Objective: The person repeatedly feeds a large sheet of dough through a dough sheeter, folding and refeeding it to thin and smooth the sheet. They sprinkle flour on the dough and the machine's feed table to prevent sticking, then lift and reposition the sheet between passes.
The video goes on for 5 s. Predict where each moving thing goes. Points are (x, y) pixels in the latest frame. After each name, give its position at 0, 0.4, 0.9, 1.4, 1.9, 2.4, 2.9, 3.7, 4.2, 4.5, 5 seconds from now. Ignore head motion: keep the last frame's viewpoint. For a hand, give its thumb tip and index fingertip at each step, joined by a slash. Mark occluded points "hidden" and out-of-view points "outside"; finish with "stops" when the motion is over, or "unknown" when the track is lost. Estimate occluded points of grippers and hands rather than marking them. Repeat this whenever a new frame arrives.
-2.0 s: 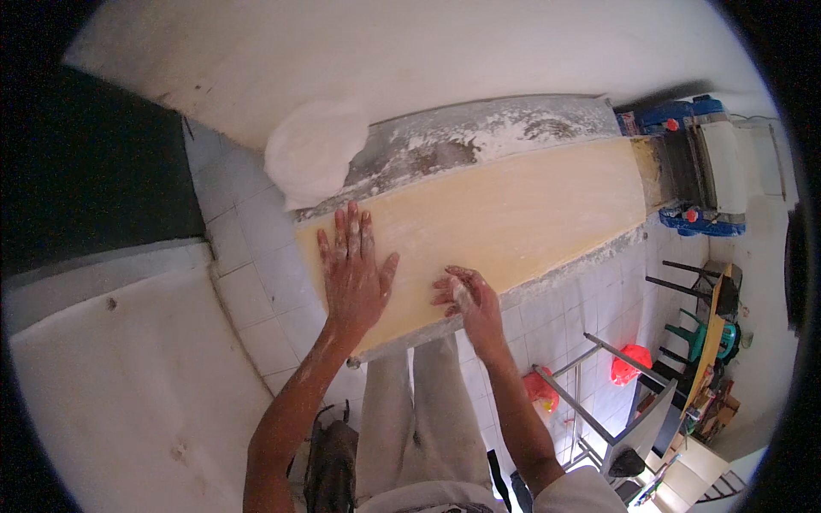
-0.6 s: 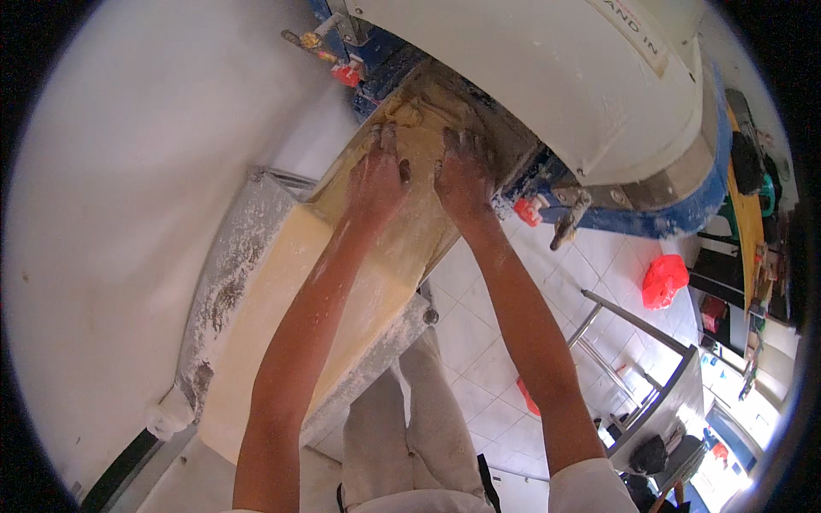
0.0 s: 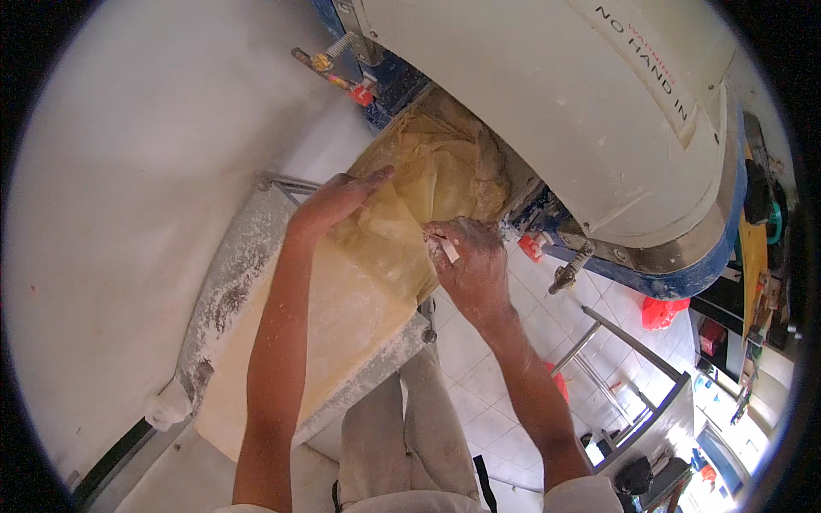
long pale yellow dough sheet: (385, 237) (397, 231) (385, 248) (380, 230) (350, 246) (354, 266) (287, 313) (336, 203) (466, 87) (467, 64) (339, 146)
left hand: (391, 184)/(377, 198) (387, 193)/(386, 196) (378, 179)/(392, 178) (354, 184)/(369, 182) (343, 204)/(362, 195) (261, 196)/(284, 159) (131, 178)/(219, 87) unknown
right hand: (434, 242)/(436, 229) (403, 298)/(396, 274) (404, 299)/(414, 259) (431, 236)/(427, 212) (424, 236)/(419, 202) (475, 292)/(456, 243) (565, 397)/(540, 212) unknown

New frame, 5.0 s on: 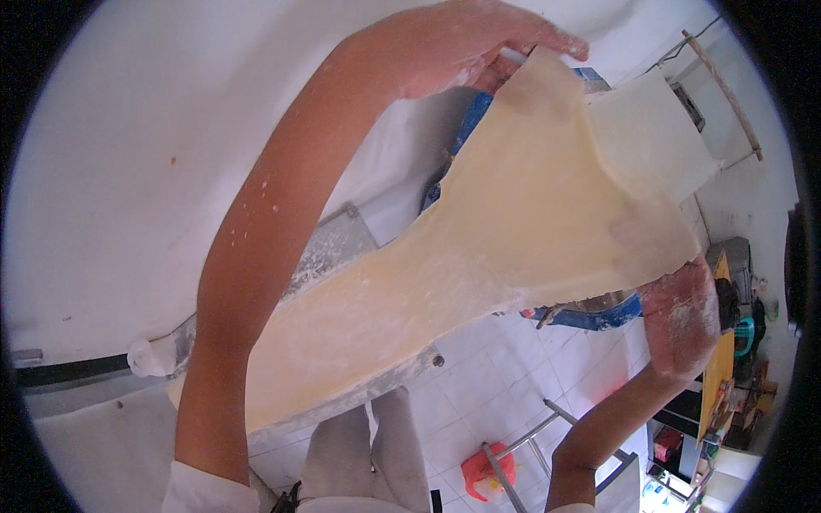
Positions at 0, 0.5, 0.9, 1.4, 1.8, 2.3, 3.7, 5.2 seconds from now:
long pale yellow dough sheet: (513, 224) (388, 293) (341, 335) (320, 342) (325, 339) (321, 340) (377, 328) (316, 344)
left hand: (584, 34)/(579, 52) (342, 175)/(385, 157) (257, 346)/(259, 327) (238, 352)/(233, 343) (239, 352)/(232, 344) (249, 356)/(236, 347) (293, 301)/(296, 274) (265, 352)/(264, 340)
right hand: (709, 285)/(682, 232) (515, 413)/(526, 348) (297, 413)/(311, 396) (269, 424)/(279, 412) (262, 425)/(275, 407) (282, 419)/(290, 399) (358, 433)/(364, 382) (344, 288)/(339, 277)

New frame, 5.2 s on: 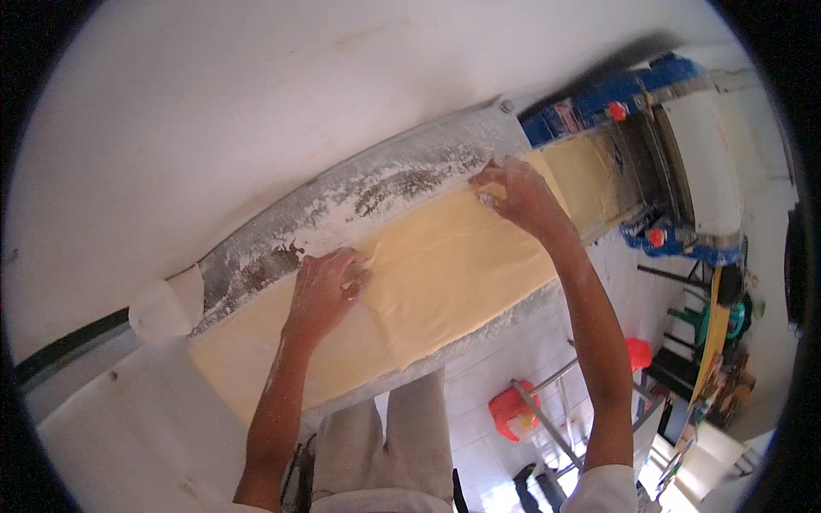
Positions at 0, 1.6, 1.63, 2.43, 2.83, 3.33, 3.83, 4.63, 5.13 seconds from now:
long pale yellow dough sheet: (449, 263) (454, 263) (457, 257) (461, 263) (465, 263) (463, 259) (473, 256) (450, 267) (442, 279)
left hand: (365, 279)/(360, 262) (360, 275)/(345, 263) (364, 272)/(349, 261) (389, 253)/(387, 241) (360, 259)/(363, 250) (389, 255)/(393, 248) (370, 262)/(379, 255) (331, 288)/(334, 265) (310, 304)/(306, 289)
right hand: (487, 194)/(483, 180) (539, 223)/(537, 215) (545, 243)/(543, 238) (514, 299)/(513, 296) (437, 325)/(447, 303) (422, 340)/(434, 308) (408, 363)/(424, 326) (352, 395)/(367, 354) (351, 418)/(363, 374)

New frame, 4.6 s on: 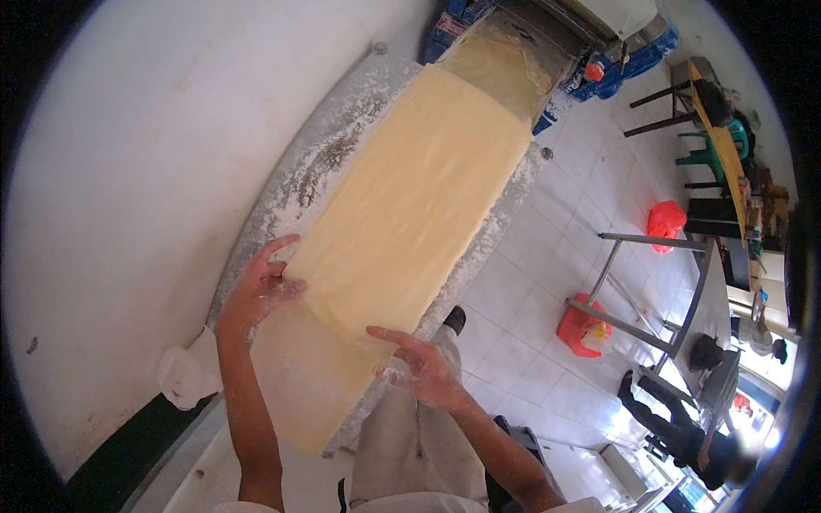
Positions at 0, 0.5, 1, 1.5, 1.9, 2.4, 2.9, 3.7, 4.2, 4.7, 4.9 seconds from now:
long pale yellow dough sheet: (404, 205) (405, 220) (400, 233) (401, 211) (402, 209) (399, 217) (386, 224) (386, 230) (386, 227) (397, 216) (399, 213)
left hand: (309, 280)/(304, 261) (303, 306)/(297, 296) (321, 319)/(314, 310) (303, 292)/(294, 285) (286, 300)/(277, 301) (297, 293)/(284, 284) (286, 316)/(275, 309) (283, 336)/(276, 328) (255, 312)/(245, 309) (319, 352)/(313, 365) (308, 356)/(297, 360)
right hand: (377, 372)/(375, 326) (381, 393)/(373, 344) (401, 417)/(393, 363) (369, 365)/(369, 323) (351, 392)/(347, 349) (372, 378)/(367, 340) (356, 399)/(347, 357) (359, 437)/(345, 384) (373, 410)/(362, 374) (487, 305)/(478, 285) (528, 243)/(521, 230)

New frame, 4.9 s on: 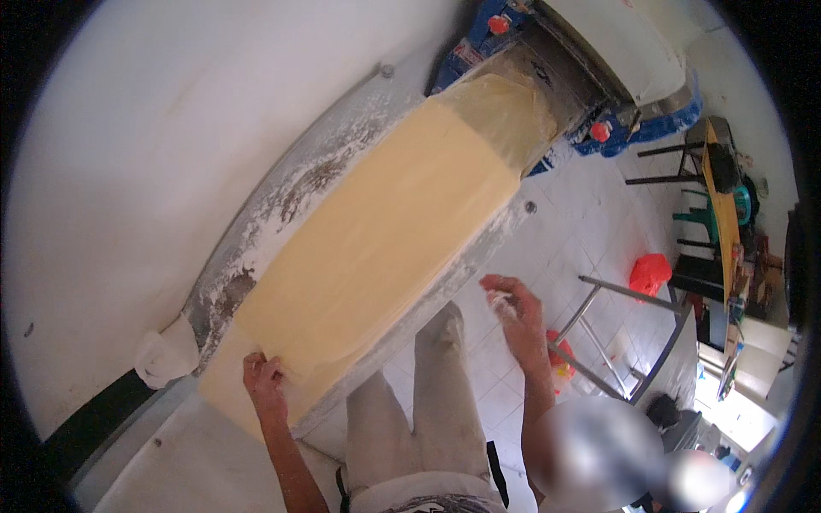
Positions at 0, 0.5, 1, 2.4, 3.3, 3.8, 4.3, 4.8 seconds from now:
long pale yellow dough sheet: (378, 237) (391, 225) (396, 227) (387, 236) (361, 265) (356, 268) (336, 285) (338, 287)
left hand: (271, 357)/(261, 359) (256, 351)/(258, 367) (256, 360)/(258, 369) (273, 363)/(275, 376) (258, 327)/(261, 344) (267, 338)/(258, 349) (259, 329)/(247, 320) (265, 293)/(262, 286)
right hand: (491, 295)/(488, 280) (504, 182)/(507, 197) (506, 144)/(507, 158) (510, 180)/(517, 169) (530, 148)/(527, 137) (532, 165)/(529, 149) (383, 339)/(391, 334) (375, 333)/(385, 334)

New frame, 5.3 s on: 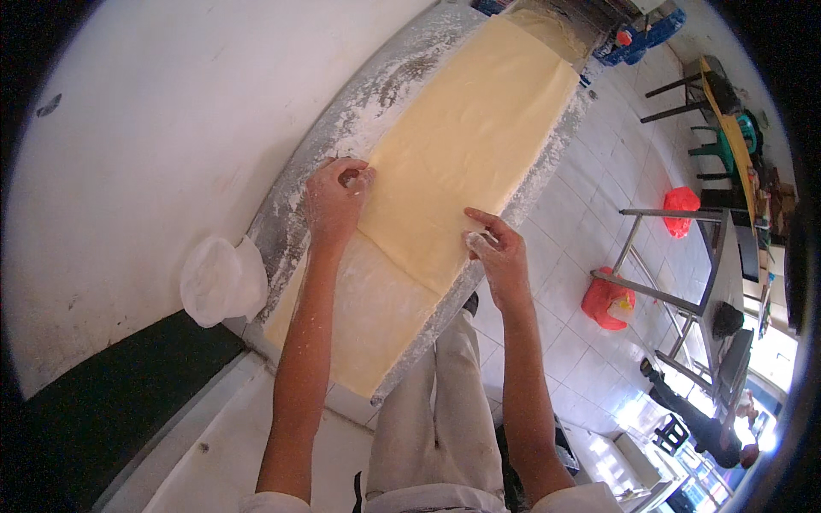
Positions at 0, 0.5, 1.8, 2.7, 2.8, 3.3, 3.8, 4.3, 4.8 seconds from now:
long pale yellow dough sheet: (449, 160) (452, 159) (444, 176) (430, 191) (424, 200) (415, 211) (411, 218) (403, 220) (395, 231)
left hand: (368, 174)/(360, 170) (379, 170)/(367, 168) (354, 228)/(341, 226) (329, 279)/(316, 273) (318, 298)/(302, 289) (320, 284)/(312, 280) (309, 314)/(295, 308) (304, 318)/(294, 314) (310, 327)/(299, 335)
right hand: (462, 237)/(466, 216) (451, 231)/(454, 204) (426, 307)/(426, 264) (402, 354)/(403, 306) (397, 379)/(391, 327) (390, 377)/(389, 329) (393, 386)/(387, 341) (417, 389)/(391, 357) (368, 182)/(355, 176)

